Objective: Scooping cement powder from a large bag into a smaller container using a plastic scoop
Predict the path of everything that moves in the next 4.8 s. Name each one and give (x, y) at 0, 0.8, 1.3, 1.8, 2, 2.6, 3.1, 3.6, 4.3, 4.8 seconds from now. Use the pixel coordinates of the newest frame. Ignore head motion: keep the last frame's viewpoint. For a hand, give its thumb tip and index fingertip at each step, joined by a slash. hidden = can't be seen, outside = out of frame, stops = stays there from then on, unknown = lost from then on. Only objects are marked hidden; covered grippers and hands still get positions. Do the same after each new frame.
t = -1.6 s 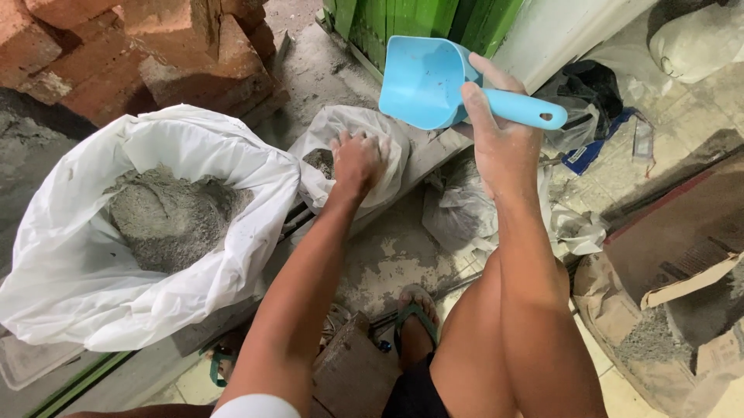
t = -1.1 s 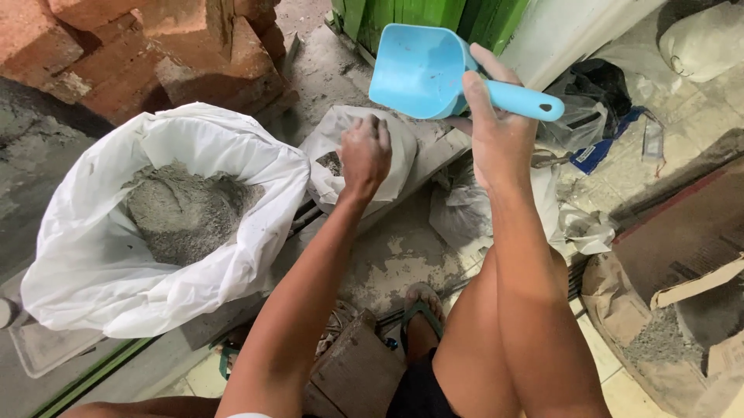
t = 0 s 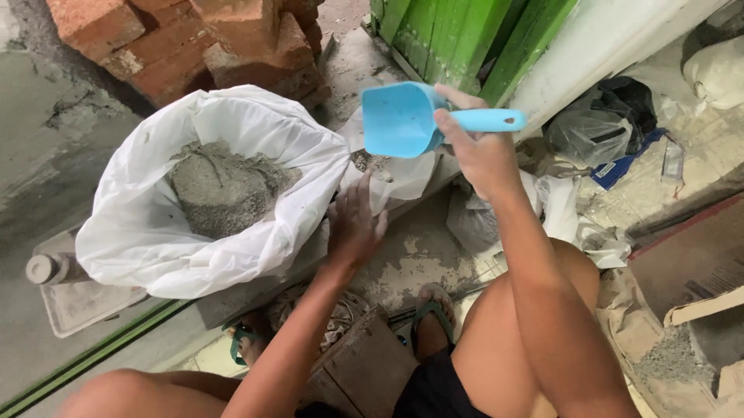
blue plastic scoop: (418, 120) (390, 163) (403, 172) (414, 166) (414, 164) (411, 158) (411, 149) (401, 133) (426, 136) (450, 129)
small white plastic bag of cement: (389, 168) (379, 159) (386, 149) (386, 152) (387, 151) (378, 148) (377, 155) (383, 151) (388, 152) (393, 168)
left hand: (385, 215)/(374, 178) (383, 223)/(378, 209) (365, 159)/(367, 154) (355, 134)/(344, 138) (357, 144)/(351, 142) (331, 112)/(321, 116) (361, 171)/(343, 175) (356, 178)/(331, 174) (360, 202)/(346, 201) (373, 184)/(349, 178)
right hand: (440, 113)/(439, 88) (395, 163)/(396, 147) (414, 195)/(402, 184) (420, 189)/(411, 180) (420, 189)/(412, 178) (417, 178)/(406, 167) (415, 160)/(405, 147) (405, 154)/(396, 140) (459, 129)/(455, 125) (495, 126)/(483, 121)

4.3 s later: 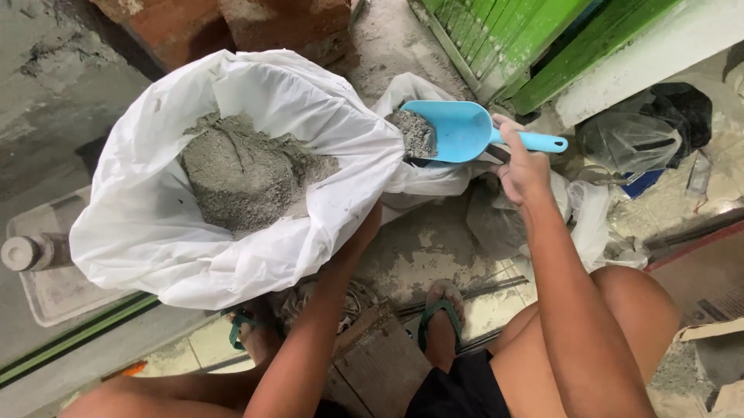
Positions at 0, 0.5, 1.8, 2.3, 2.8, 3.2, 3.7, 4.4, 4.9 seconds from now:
blue plastic scoop: (463, 131) (491, 127) (316, 180) (232, 231) (320, 166) (499, 142) (424, 161) (442, 126) (453, 169)
small white plastic bag of cement: (418, 145) (424, 165) (424, 165) (424, 165) (424, 165) (424, 165) (413, 141) (412, 144) (415, 135)
left hand: (384, 198)/(367, 196) (418, 190)/(383, 176) (151, 222)/(141, 213) (80, 237)/(85, 197) (66, 220)/outside (446, 288)/(429, 258) (403, 207)/(396, 185) (401, 188)/(372, 171) (407, 124)/(409, 112)
right hand: (503, 129)/(496, 123) (545, 130)/(527, 121) (366, 178)/(362, 143) (273, 266)/(258, 223) (406, 202)/(406, 126) (542, 153)/(554, 127) (429, 182)/(420, 156) (438, 152)/(429, 130) (456, 191)/(440, 167)

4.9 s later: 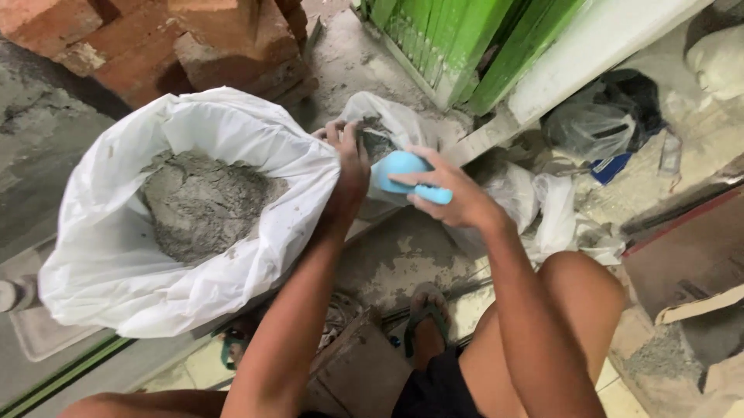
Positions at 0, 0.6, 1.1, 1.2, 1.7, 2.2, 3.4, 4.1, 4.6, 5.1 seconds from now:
blue plastic scoop: (403, 173) (407, 176) (404, 174) (406, 172) (406, 174) (418, 165) (407, 145) (435, 139) (448, 123) (346, 108)
small white plastic bag of cement: (378, 142) (381, 141) (380, 140) (381, 140) (392, 139) (375, 145) (379, 156) (379, 158) (384, 178) (384, 178)
left hand: (362, 134)/(362, 122) (379, 135)/(379, 137) (389, 133)/(382, 138) (388, 130)/(382, 134) (397, 77)/(398, 82) (379, 183)/(369, 165) (367, 216)/(338, 197) (354, 218)/(329, 202) (380, 257)/(351, 221) (197, 234)/(208, 215)
right hand: (408, 194)/(392, 172) (408, 198)/(391, 178) (406, 197)/(390, 177) (406, 197)/(390, 178) (408, 195)/(391, 182) (419, 186)/(404, 166) (422, 134)/(427, 123) (472, 131)/(471, 141) (505, 119)/(488, 120) (429, 101)/(406, 96)

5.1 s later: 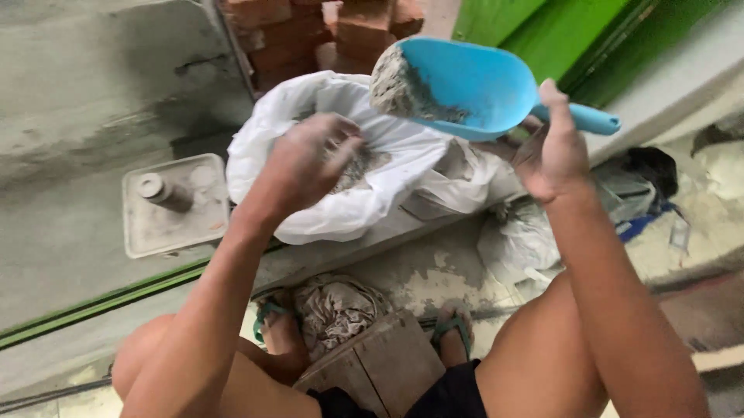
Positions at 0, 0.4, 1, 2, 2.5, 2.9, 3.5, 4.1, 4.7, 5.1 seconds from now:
blue plastic scoop: (477, 93) (401, 127) (374, 131) (391, 133) (370, 129) (363, 137) (360, 117) (350, 138) (369, 140) (342, 152)
left hand: (362, 146)/(364, 141) (296, 159)/(299, 146) (260, 158)/(258, 154) (278, 88)/(274, 85) (253, 166)/(249, 153) (245, 161)/(252, 144) (247, 156)/(251, 138) (237, 162)/(244, 143) (245, 162)/(249, 144) (243, 159)/(249, 143)
right hand: (550, 88)/(517, 96) (434, 118)/(432, 100) (412, 124)/(409, 103) (401, 163)/(400, 126) (386, 139)/(384, 110) (379, 138)/(377, 111) (385, 123)/(385, 97) (417, 144)/(411, 118) (427, 160)/(421, 138) (401, 181)/(386, 163)

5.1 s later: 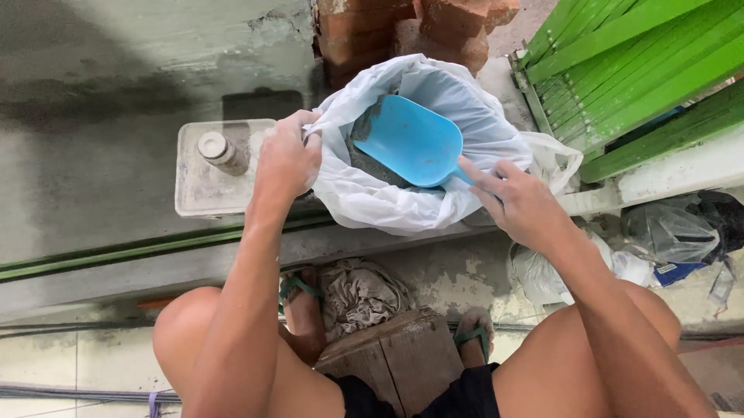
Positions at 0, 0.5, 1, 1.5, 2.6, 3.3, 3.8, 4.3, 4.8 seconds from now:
blue plastic scoop: (416, 144) (438, 118) (431, 127) (413, 142) (429, 144) (412, 148) (441, 147) (445, 149) (417, 141)
left hand: (316, 134)/(323, 116) (308, 137)/(322, 125) (313, 128)/(322, 128) (321, 118)/(317, 106) (332, 104)/(325, 100) (325, 107)/(319, 119) (318, 105)/(316, 116) (315, 105)/(311, 117) (325, 103)/(323, 117)
right hand: (474, 186)/(460, 164) (504, 171)/(490, 146) (497, 171)/(484, 150) (473, 182)/(462, 157) (482, 186)/(478, 163) (474, 184)/(464, 161) (503, 186)/(492, 160) (508, 185)/(499, 164) (475, 177)/(466, 155)

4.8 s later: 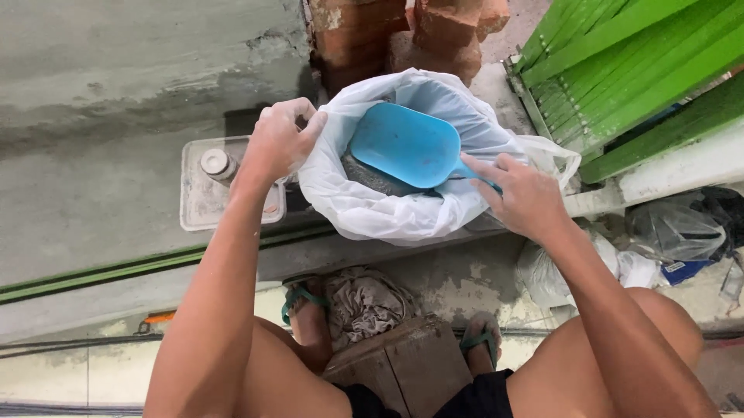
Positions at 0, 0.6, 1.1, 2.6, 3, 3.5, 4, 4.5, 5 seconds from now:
blue plastic scoop: (413, 147) (431, 151) (412, 150) (504, 112) (493, 107) (478, 113) (437, 146) (440, 137) (436, 140)
left hand: (321, 115)/(319, 129) (322, 115)/(319, 129) (320, 115)/(318, 128) (438, 191)/(412, 152) (436, 198)/(408, 174) (418, 187)/(401, 162) (342, 121)/(365, 116) (360, 108)/(363, 117) (369, 119)/(386, 121)
right hand: (472, 179)/(462, 159) (489, 188)/(480, 164) (473, 186)/(461, 163) (556, 166)/(560, 149) (544, 163)/(549, 146) (528, 164)/(534, 150) (484, 175)/(489, 162) (520, 147)/(522, 123) (510, 129)/(550, 112)

